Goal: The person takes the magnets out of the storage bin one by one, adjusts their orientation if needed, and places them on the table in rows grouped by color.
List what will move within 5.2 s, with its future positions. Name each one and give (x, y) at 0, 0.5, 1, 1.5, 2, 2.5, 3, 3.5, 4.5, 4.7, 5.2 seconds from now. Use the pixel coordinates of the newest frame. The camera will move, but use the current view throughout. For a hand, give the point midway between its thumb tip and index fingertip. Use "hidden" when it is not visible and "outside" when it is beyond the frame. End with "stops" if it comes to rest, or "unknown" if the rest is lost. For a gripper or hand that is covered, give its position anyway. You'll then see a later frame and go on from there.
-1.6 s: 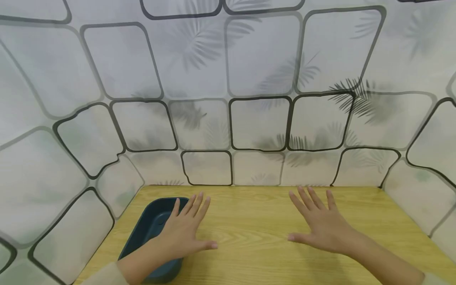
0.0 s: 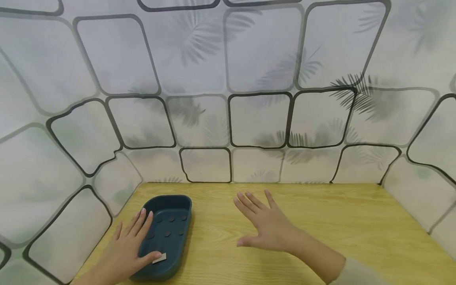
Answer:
dark blue plastic storage bin: (164, 237) (164, 237) (164, 237) (164, 237) (164, 237) (158, 237) (161, 237) (164, 238) (175, 236) (178, 236) (182, 236)
left hand: (158, 230) (142, 246) (134, 264) (126, 270) (124, 271) (127, 272) (131, 272) (136, 271) (151, 268) (155, 266) (161, 265)
right hand: (236, 219) (216, 231) (197, 249) (178, 265) (162, 270) (165, 271) (168, 268) (174, 267) (186, 267) (190, 266) (197, 265)

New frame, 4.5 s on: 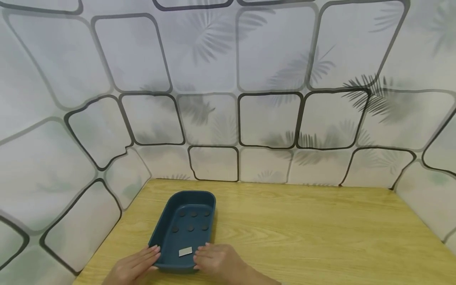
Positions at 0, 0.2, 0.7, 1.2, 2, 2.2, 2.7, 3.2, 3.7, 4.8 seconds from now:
dark blue plastic storage bin: (185, 231) (187, 231) (193, 230) (201, 230) (213, 229) (217, 230) (225, 231) (233, 234) (240, 235) (257, 239)
left hand: (159, 262) (163, 261) (169, 260) (178, 259) (192, 258) (197, 258) (205, 260) (214, 265) (221, 268) (240, 278)
right hand: (193, 263) (196, 262) (203, 261) (212, 261) (226, 261) (230, 261) (239, 263) (250, 267) (258, 268) (282, 279)

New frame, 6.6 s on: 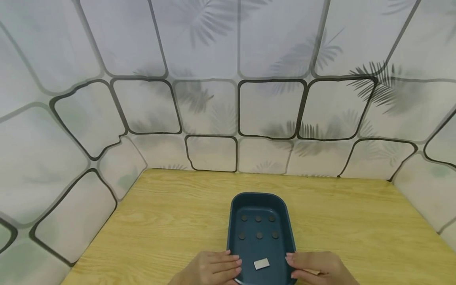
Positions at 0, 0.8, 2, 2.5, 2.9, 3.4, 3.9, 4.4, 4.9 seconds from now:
right hand: (290, 268) (271, 231) (251, 227) (243, 232) (243, 233) (244, 233) (242, 234) (243, 235) (243, 229)

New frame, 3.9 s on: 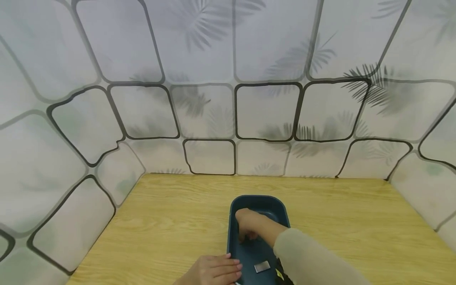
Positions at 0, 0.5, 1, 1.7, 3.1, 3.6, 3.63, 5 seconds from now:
round black magnet: (241, 239) hidden hidden (240, 230) (266, 227) (293, 220) (295, 219) (313, 217)
right hand: (242, 236) (243, 237) (243, 232) (240, 231) (264, 230) (290, 223) (292, 223) (309, 219)

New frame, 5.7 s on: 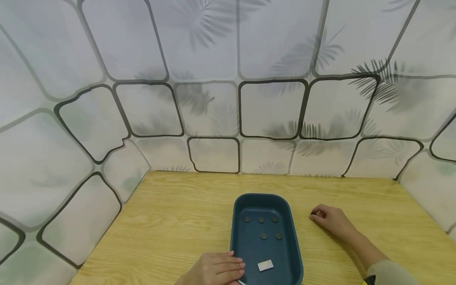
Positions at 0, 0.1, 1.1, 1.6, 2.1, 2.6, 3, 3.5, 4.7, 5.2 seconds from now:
right hand: (310, 215) (309, 215) (315, 215) (317, 211) (311, 210) (301, 217) (289, 226) (275, 236) (262, 236) (261, 236)

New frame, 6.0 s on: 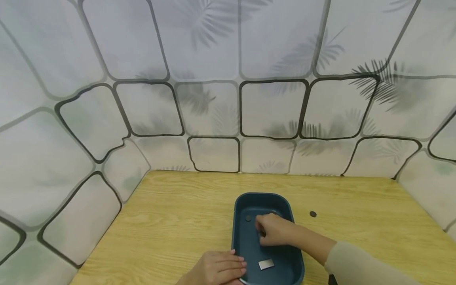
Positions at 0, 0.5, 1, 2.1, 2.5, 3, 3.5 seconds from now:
round black magnet: (262, 234) (263, 229) (268, 218) (311, 200) (323, 200) (328, 207) (329, 212)
right hand: (260, 235) (260, 231) (267, 219) (308, 201) (320, 202) (325, 209) (327, 214)

